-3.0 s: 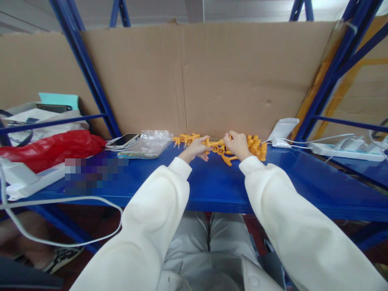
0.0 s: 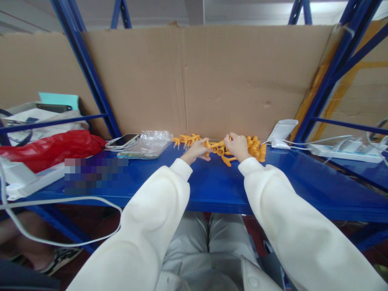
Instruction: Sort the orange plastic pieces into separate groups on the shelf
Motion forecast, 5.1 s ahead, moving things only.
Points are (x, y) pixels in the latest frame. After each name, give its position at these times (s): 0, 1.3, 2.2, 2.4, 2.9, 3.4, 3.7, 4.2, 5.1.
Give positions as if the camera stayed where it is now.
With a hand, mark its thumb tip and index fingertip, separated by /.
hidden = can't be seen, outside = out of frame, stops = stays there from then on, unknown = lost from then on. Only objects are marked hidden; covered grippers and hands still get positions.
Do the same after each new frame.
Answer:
orange T-shaped plastic handle: (212, 144) (212, 139) (211, 144) (211, 144) (206, 143) (205, 144) stops
orange cone-shaped plastic cap: (227, 143) (229, 140) (228, 143) (227, 142) (225, 144) (224, 146) (230, 142) (241, 133) (268, 148)
left hand: (212, 151)/(209, 139) (207, 142)/(207, 127) (212, 150)/(208, 138) (210, 151)/(208, 139) (202, 146)/(201, 133) (201, 147)/(201, 135) stops
right hand: (226, 136)/(225, 142) (228, 134)/(232, 141) (223, 137)/(226, 143) (221, 138)/(225, 143) (217, 144)/(218, 144) (220, 149)/(217, 145) (227, 144)/(226, 141) (239, 136)/(240, 128) (268, 144)/(272, 140)

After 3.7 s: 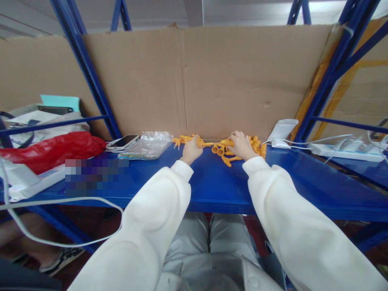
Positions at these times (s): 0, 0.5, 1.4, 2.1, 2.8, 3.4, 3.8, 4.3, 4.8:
orange T-shaped plastic handle: (204, 144) (204, 145) (203, 145) (203, 145) (210, 145) (210, 148) (219, 142) (221, 139) (216, 135)
orange cone-shaped plastic cap: (231, 142) (242, 133) (269, 148) (267, 152) stops
left hand: (201, 147)/(199, 136) (202, 147)/(200, 136) (202, 148)/(200, 137) (202, 148)/(200, 137) (208, 151)/(209, 138) (210, 150)/(213, 143) (212, 147)/(215, 143) (219, 155)/(219, 154) (217, 144)/(212, 142)
right hand: (228, 144)/(226, 141) (240, 136)/(240, 128) (269, 144)/(272, 139) (267, 150)/(266, 148) (235, 138)/(231, 138) (217, 155)/(210, 151) (221, 147)/(220, 147) (217, 146)/(215, 146) (218, 144)/(214, 140)

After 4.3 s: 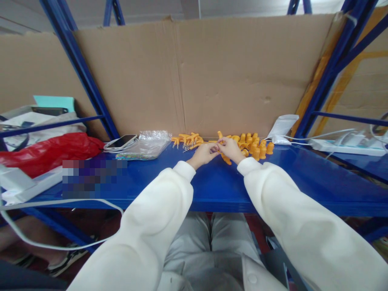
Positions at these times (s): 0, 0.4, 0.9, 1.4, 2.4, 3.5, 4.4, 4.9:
orange T-shaped plastic handle: (220, 137) (215, 133) (192, 134) (191, 135) stops
orange T-shaped plastic handle: (227, 159) (227, 159) (227, 159) (225, 157) (214, 146) (208, 139) stops
left hand: (219, 153)/(219, 152) (216, 142)/(211, 140) (195, 137)/(192, 135) unknown
right hand: (216, 144)/(215, 144) (218, 142)/(213, 138) (225, 155)/(227, 158) (227, 164)/(220, 157) (220, 145)/(217, 145) (221, 137)/(222, 135) (222, 132)/(226, 140) (222, 138)/(224, 134)

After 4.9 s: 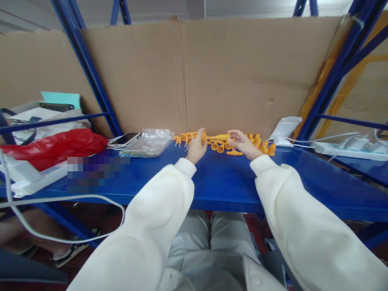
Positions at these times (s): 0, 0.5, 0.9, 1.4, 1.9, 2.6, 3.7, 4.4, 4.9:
orange cone-shaped plastic cap: (226, 137) (227, 139) (228, 140) (226, 139) (228, 141) (231, 141) (242, 142) (251, 147) hidden
left hand: (205, 142)/(204, 129) (206, 143)/(205, 130) (206, 143)/(206, 130) (205, 143)/(204, 129) (205, 143)/(205, 130) (205, 144)/(205, 131) (202, 147)/(206, 142) (203, 147)/(207, 142) (207, 148)/(211, 143)
right hand: (224, 138)/(226, 134) (224, 139)/(226, 137) (225, 135)/(227, 140) (224, 139)/(226, 135) (225, 143)/(225, 138) (227, 144)/(225, 138) (239, 145)/(238, 140) (252, 149)/(248, 144) (246, 144)/(242, 140)

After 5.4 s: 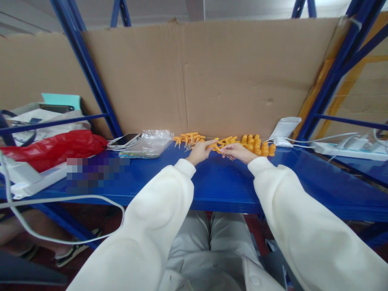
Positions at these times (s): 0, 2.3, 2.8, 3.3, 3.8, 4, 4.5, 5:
orange T-handle piece with cone cap: hidden (229, 150) (227, 137) (218, 142) (218, 144) (220, 144) (221, 144) (219, 140)
left hand: (212, 148)/(218, 141) (215, 143)/(216, 133) (224, 145)/(221, 136) (217, 142)/(216, 140) (212, 146)/(214, 139) (212, 146)/(218, 140) (215, 150)/(220, 141) (209, 145)/(213, 137)
right hand: (215, 151)/(219, 154) (226, 152)/(225, 150) (224, 135)/(224, 136) (217, 142)/(215, 143) (221, 146)/(215, 141) (226, 148)/(220, 143) (225, 145)/(225, 143) (226, 137)/(227, 137)

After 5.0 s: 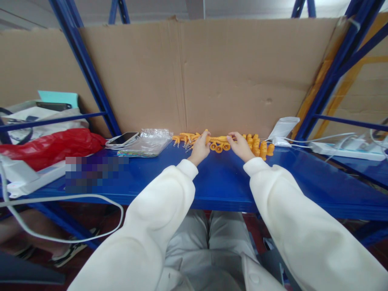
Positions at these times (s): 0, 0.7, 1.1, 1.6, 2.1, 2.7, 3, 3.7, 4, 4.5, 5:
left hand: (208, 144)/(212, 136) (206, 146)/(207, 135) (207, 147)/(207, 137) (207, 148)/(208, 138) (206, 145)/(208, 136) (208, 148)/(207, 139) (209, 149)/(206, 141) (206, 145)/(209, 129) (205, 143)/(209, 126) (213, 143)/(213, 125) (214, 142)/(213, 126)
right hand: (225, 136)/(226, 136) (223, 139)/(227, 138) (226, 143)/(226, 137) (225, 143)/(226, 138) (222, 138)/(227, 144) (223, 142)/(226, 143) (221, 144)/(225, 143) (222, 137)/(226, 143) (221, 135)/(226, 140) (235, 132)/(236, 139) (235, 131)/(234, 137)

